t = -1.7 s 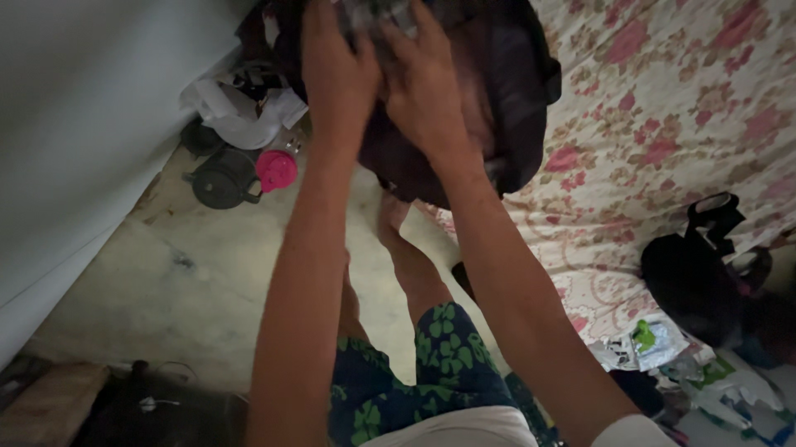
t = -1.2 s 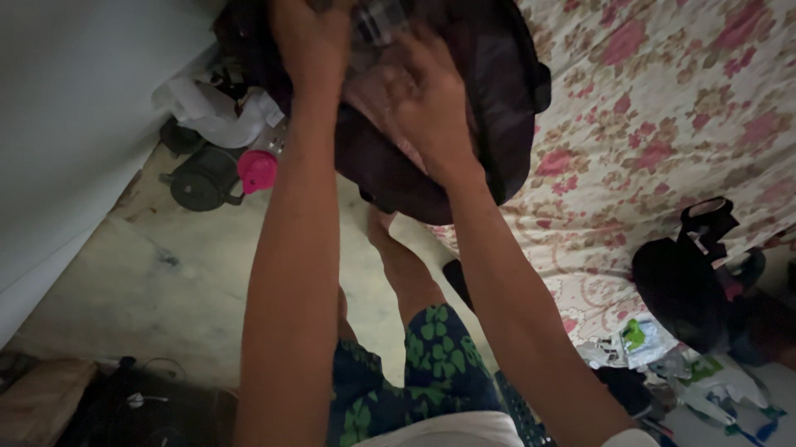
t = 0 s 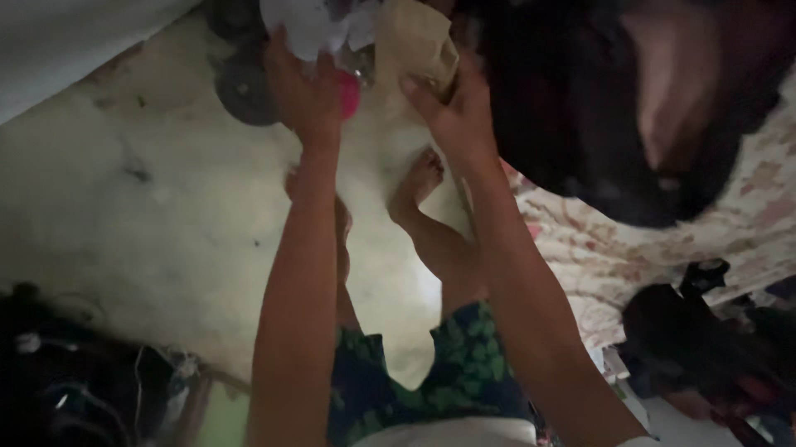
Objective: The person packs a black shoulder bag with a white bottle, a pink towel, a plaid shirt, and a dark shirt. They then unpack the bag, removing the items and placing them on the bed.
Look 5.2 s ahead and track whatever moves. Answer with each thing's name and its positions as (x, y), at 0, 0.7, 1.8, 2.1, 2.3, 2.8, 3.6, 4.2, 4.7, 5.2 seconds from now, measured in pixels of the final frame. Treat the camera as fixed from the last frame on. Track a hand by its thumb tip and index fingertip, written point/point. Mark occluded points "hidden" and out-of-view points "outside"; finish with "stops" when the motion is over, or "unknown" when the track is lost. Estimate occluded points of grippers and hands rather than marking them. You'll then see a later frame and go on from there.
brown paper bag: (414, 52) (339, 17) hidden hidden hidden hidden hidden hidden hidden hidden
white plastic bag: (311, 22) (290, 14) outside outside (342, 11) stops
pink towel: (672, 75) (672, 75) (672, 75) (672, 75) (672, 75) (672, 75) (672, 116) outside outside outside
left hand: (320, 52)/(284, 27) (271, 5)/(270, 0) outside (324, 5)/outside (327, 27)/(329, 5) (535, 129)/(531, 87) (623, 113)/(617, 54) outside outside outside
right hand: (408, 83)/(428, 43) (343, 21)/(345, 3) (294, 2)/outside (350, 34)/(349, 11) (341, 54)/(331, 14) (569, 171)/(588, 137) (688, 172)/(752, 147) outside/(721, 166) outside outside

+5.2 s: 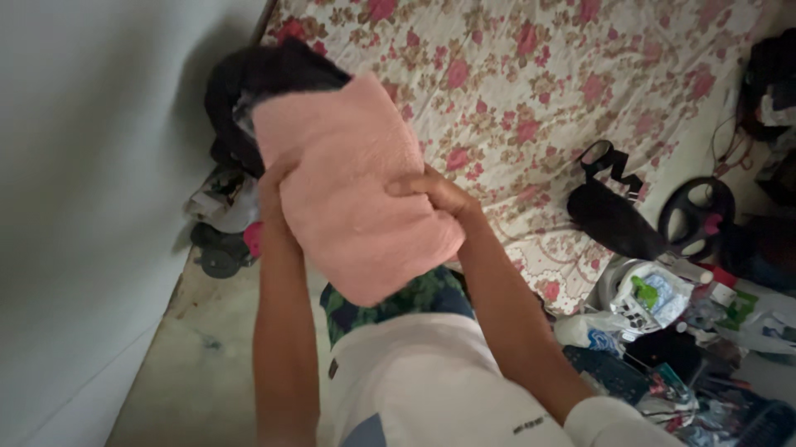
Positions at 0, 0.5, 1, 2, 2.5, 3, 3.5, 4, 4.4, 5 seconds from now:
black duffel bag: (255, 87) (255, 87) (255, 87) (255, 87) (255, 87) (270, 76) (294, 117) (291, 94) stops
pink towel: (354, 186) (316, 55) (345, 19) outside (380, 6) stops
plaid shirt: (246, 114) (246, 114) (246, 114) (246, 114) (246, 114) (246, 114) (246, 114) (246, 114) (301, 100) (298, 117)
left hand: (274, 145)/(304, 123) (284, 74)/(294, 55) (298, 19)/(300, 7) outside (342, 27)/(341, 8) (265, 125)/(268, 111) (317, 167)/(311, 145) (289, 129)/(270, 99) (284, 123)/(278, 113) (295, 139)/(271, 154)
right hand: (403, 180)/(386, 160) (415, 122)/(364, 113) (394, 58)/(414, 46) (385, 23)/(407, 6) (336, 50)/(338, 47) (348, 91)/(337, 84) (384, 111)/(372, 91) (347, 121)/(337, 93) (336, 105)/(331, 71) (320, 104)/(333, 79)

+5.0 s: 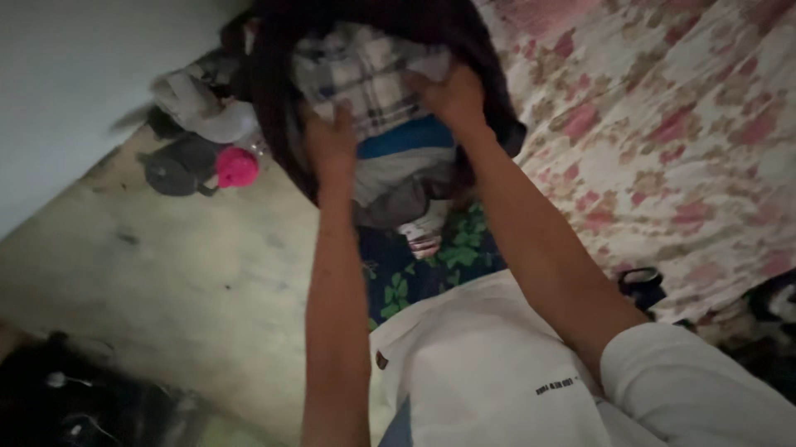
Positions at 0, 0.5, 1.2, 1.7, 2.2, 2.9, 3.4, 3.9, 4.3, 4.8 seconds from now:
plaid shirt: (367, 81) (400, 94) (474, 142) (532, 140) (450, 177) outside outside stops
left hand: (347, 105)/(304, 101) (349, 114)/(355, 108) (358, 167)/(363, 120) (442, 103)/(441, 68) (407, 184)/(405, 143) (559, 35)/(519, 7) (558, 10)/outside (379, 133)/(336, 99) (375, 108)/(299, 101) (380, 109)/(346, 94)
right hand: (405, 79)/(440, 49) (466, 78)/(448, 70) (513, 180)/(492, 157) (573, 190)/(561, 155) (530, 219)/(495, 164) (654, 39)/(650, 10) (614, 3)/outside (440, 120)/(433, 85) (433, 80)/(447, 65) (431, 84)/(449, 72)

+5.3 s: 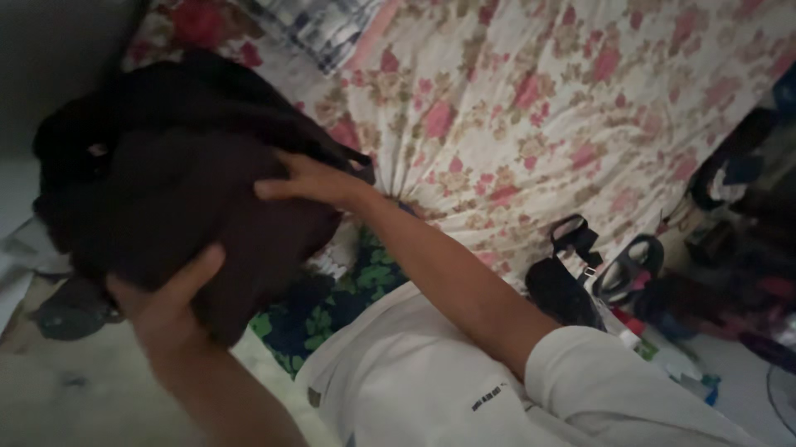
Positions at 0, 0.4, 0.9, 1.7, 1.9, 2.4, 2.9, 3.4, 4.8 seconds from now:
dark gray-brown folded garment: (199, 223) (261, 227) (316, 207) (455, 136) (468, 145) (494, 107) (456, 50) (441, 72) (435, 65)
left hand: (216, 252)/(160, 202) (231, 247)/(199, 218) (383, 287)/(360, 257) (431, 138)/(405, 101) (431, 140)/(413, 115) (417, 129)/(398, 104) (423, 52)/(385, 24) (420, 61)/(397, 70) (252, 222)/(206, 200)
right hand: (260, 190)/(257, 154) (324, 229)/(306, 200) (379, 189)/(354, 142) (489, 165)/(468, 116) (519, 166)/(503, 119) (506, 134)/(508, 104) (477, 91)/(482, 66) (464, 109)/(461, 84) (313, 202)/(285, 182)

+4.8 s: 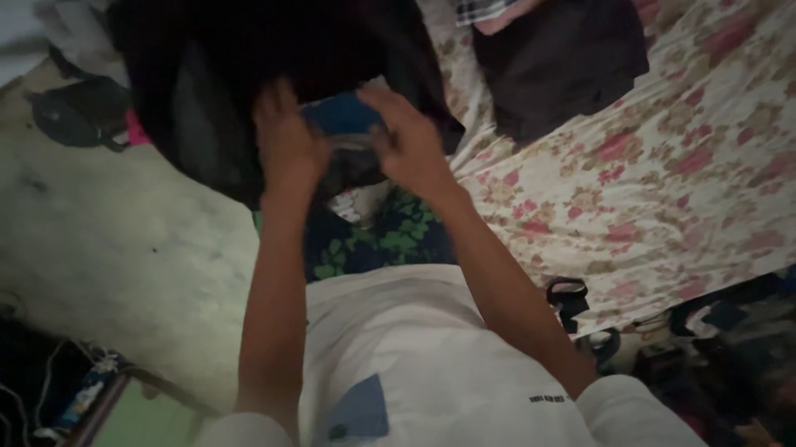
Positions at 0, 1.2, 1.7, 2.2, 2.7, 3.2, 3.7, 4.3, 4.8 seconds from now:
plaid shirt: (483, 9) (483, 9) (483, 9) (483, 9) (483, 9) (483, 9) (483, 9) (483, 9) outside
dark purple shirt with small logo: (311, 50) (234, 64) (321, 102) (473, 118) (622, 90) (628, 64) (600, 62) (622, 53) (622, 53)
left hand: (311, 121)/(280, 73) (245, 86)/(250, 82) (236, 112)/(267, 80) (378, 103)/(375, 86) (563, 84)/(527, 47) (543, 75)/(558, 32) (512, 59)/(536, 19) outside outside
right hand: (385, 135)/(373, 99) (257, 143)/(243, 102) (370, 190)/(368, 123) (558, 198)/(511, 160) (614, 106)/(641, 76) (538, 85)/(605, 34) (521, 66)/(577, 23) outside outside

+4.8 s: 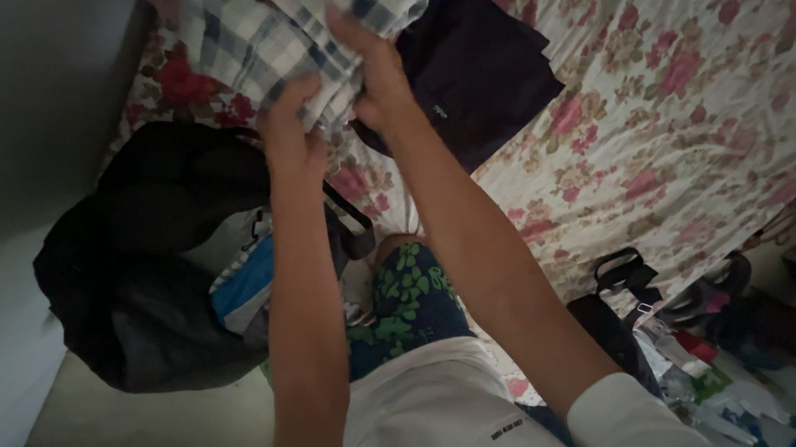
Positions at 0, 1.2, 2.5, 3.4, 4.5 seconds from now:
plaid shirt: (292, 50) (273, 42) (280, 57) (296, 78) (459, 77)
dark purple shirt with small logo: (473, 81) (459, 92) (473, 91) (491, 97) (491, 97)
left hand: (306, 83)/(300, 71) (266, 67)/(276, 37) (437, 117)/(431, 116) (333, 127)/(327, 113) (390, 135)/(334, 130)
right hand: (337, 24)/(329, 18) (478, 113)/(466, 107) (483, 115)/(488, 107) (397, 64)/(389, 61) (419, 141)/(435, 101)

